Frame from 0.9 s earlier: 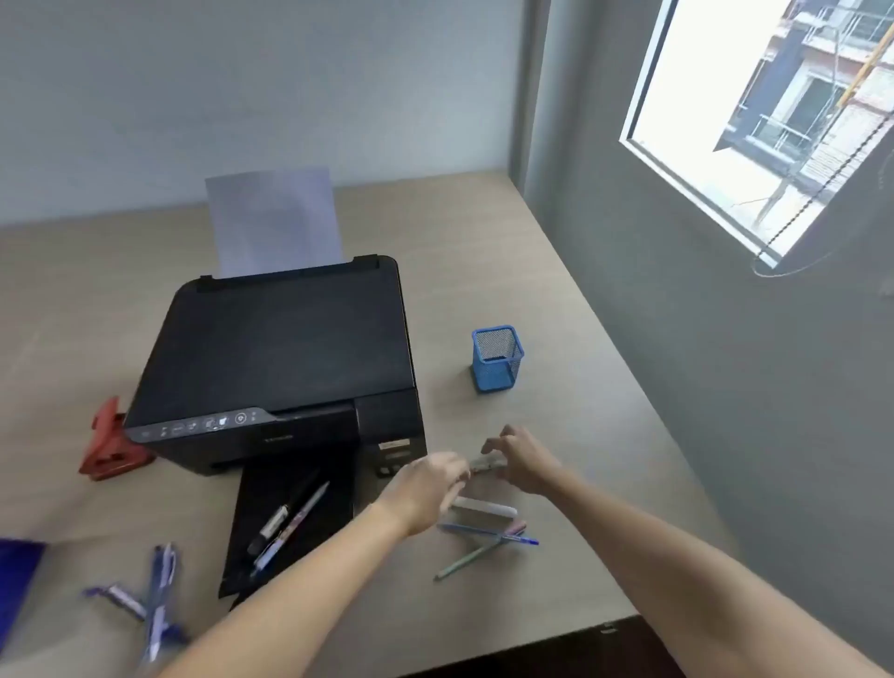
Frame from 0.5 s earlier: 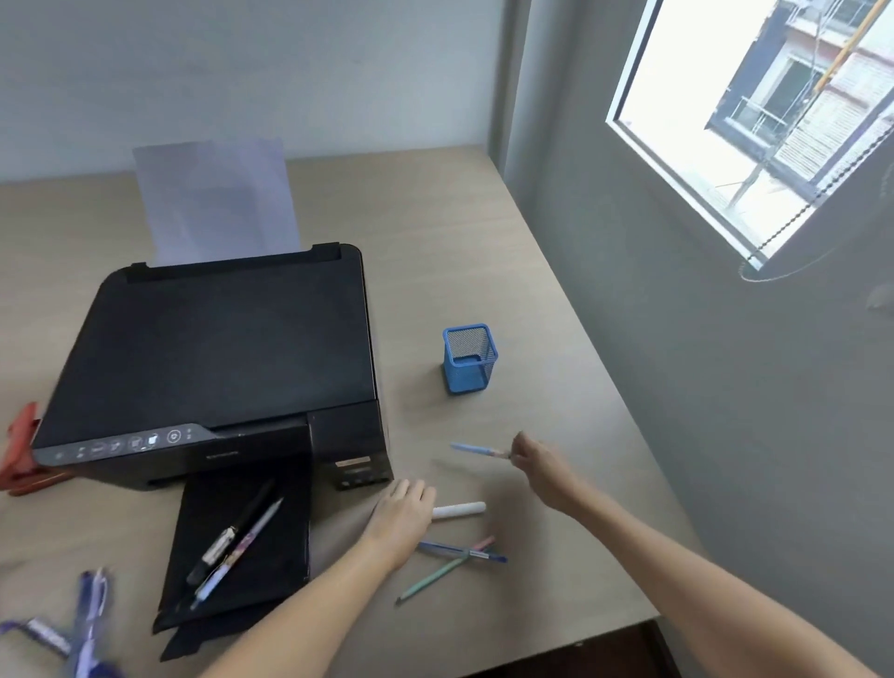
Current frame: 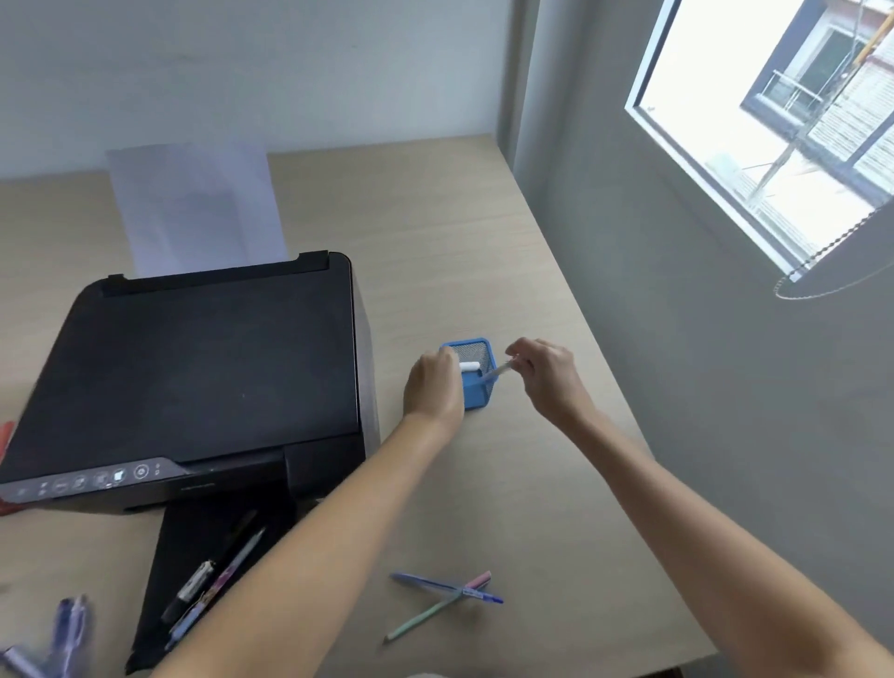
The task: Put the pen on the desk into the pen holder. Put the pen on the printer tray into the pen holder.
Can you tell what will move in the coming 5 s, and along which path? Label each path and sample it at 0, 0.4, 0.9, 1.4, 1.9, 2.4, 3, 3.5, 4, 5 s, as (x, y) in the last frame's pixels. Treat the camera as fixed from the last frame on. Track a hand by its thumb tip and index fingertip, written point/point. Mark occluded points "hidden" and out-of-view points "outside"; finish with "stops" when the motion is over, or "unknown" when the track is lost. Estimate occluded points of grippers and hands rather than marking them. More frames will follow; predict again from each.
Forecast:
white marker: (464, 366) (462, 381) (465, 385) (465, 385) (465, 385) hidden hidden hidden hidden hidden
thin blue ballpoint pen: (447, 587) (447, 587) (451, 570) (499, 367) (480, 372) (480, 372) (480, 372) hidden hidden hidden
green pen with pink end: (437, 608) (437, 608) (438, 594) (456, 364) hidden hidden hidden hidden hidden hidden
black marker with white label: (207, 569) (207, 569) (207, 569) (207, 569) (207, 569) (196, 556) (146, 451) (448, 354) stops
patterned white pen: (217, 586) (217, 586) (217, 586) (217, 586) (217, 586) (212, 594) (317, 514) (503, 345) hidden hidden
blue capped pen: (60, 636) (60, 636) (60, 636) (60, 636) (60, 636) (60, 636) hidden hidden hidden outside
pair of blue and silver pens: (75, 639) (75, 639) (75, 639) (75, 639) (75, 639) (75, 639) (75, 639) hidden hidden (53, 667)
left hand: (432, 374)/(446, 371) (446, 415)/(451, 388) (416, 606)/(406, 590) (420, 377)/(429, 381) (340, 551)/(340, 558) (174, 575)/(170, 572) (104, 465)/(121, 464) (433, 350)/(430, 353) (278, 350)/(284, 336) outside
right hand: (518, 362)/(511, 357) (482, 495)/(485, 485) (490, 564)/(486, 565) (522, 373)/(522, 379) (471, 511)/(463, 502) (243, 596)/(227, 575) (302, 518)/(307, 516) (493, 344)/(492, 340) (392, 323)/(381, 322) (54, 638)/(65, 636)

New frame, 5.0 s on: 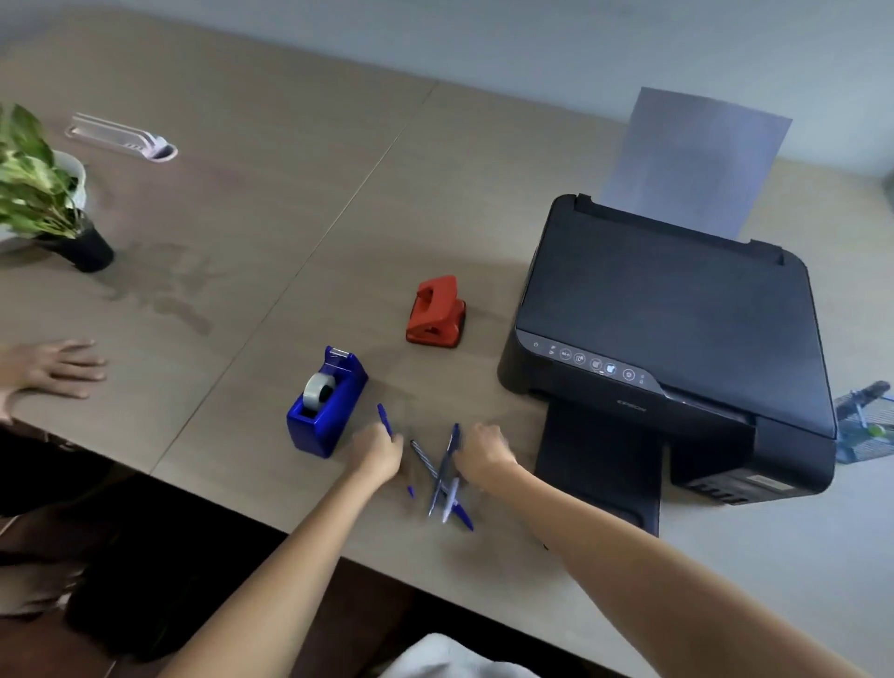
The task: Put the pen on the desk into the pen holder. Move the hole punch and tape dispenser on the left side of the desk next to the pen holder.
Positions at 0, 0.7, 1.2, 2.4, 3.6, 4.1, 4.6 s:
blue capped pen: (395, 450) (431, 453) (511, 322) hidden hidden hidden hidden
blue and white marker: (441, 484) (470, 498) (520, 377) hidden hidden hidden hidden
pair of blue and silver pens: (447, 475) (492, 442) (754, 387) outside stops
red hole punch: (436, 312) (436, 312) (436, 312) (436, 312) (432, 312) (464, 248) outside
blue tape dispenser: (327, 401) (327, 401) (327, 401) hidden (335, 398) (363, 367) outside
left hand: (396, 433)/(391, 453) (449, 469)/(436, 477) (520, 327)/(544, 336) outside (335, 404)/(334, 390) (382, 372)/(354, 372) outside
right hand: (465, 457)/(465, 459) (482, 411)/(481, 420) (785, 355)/(779, 384) outside (435, 307)/(446, 312) (476, 256)/(484, 255) outside

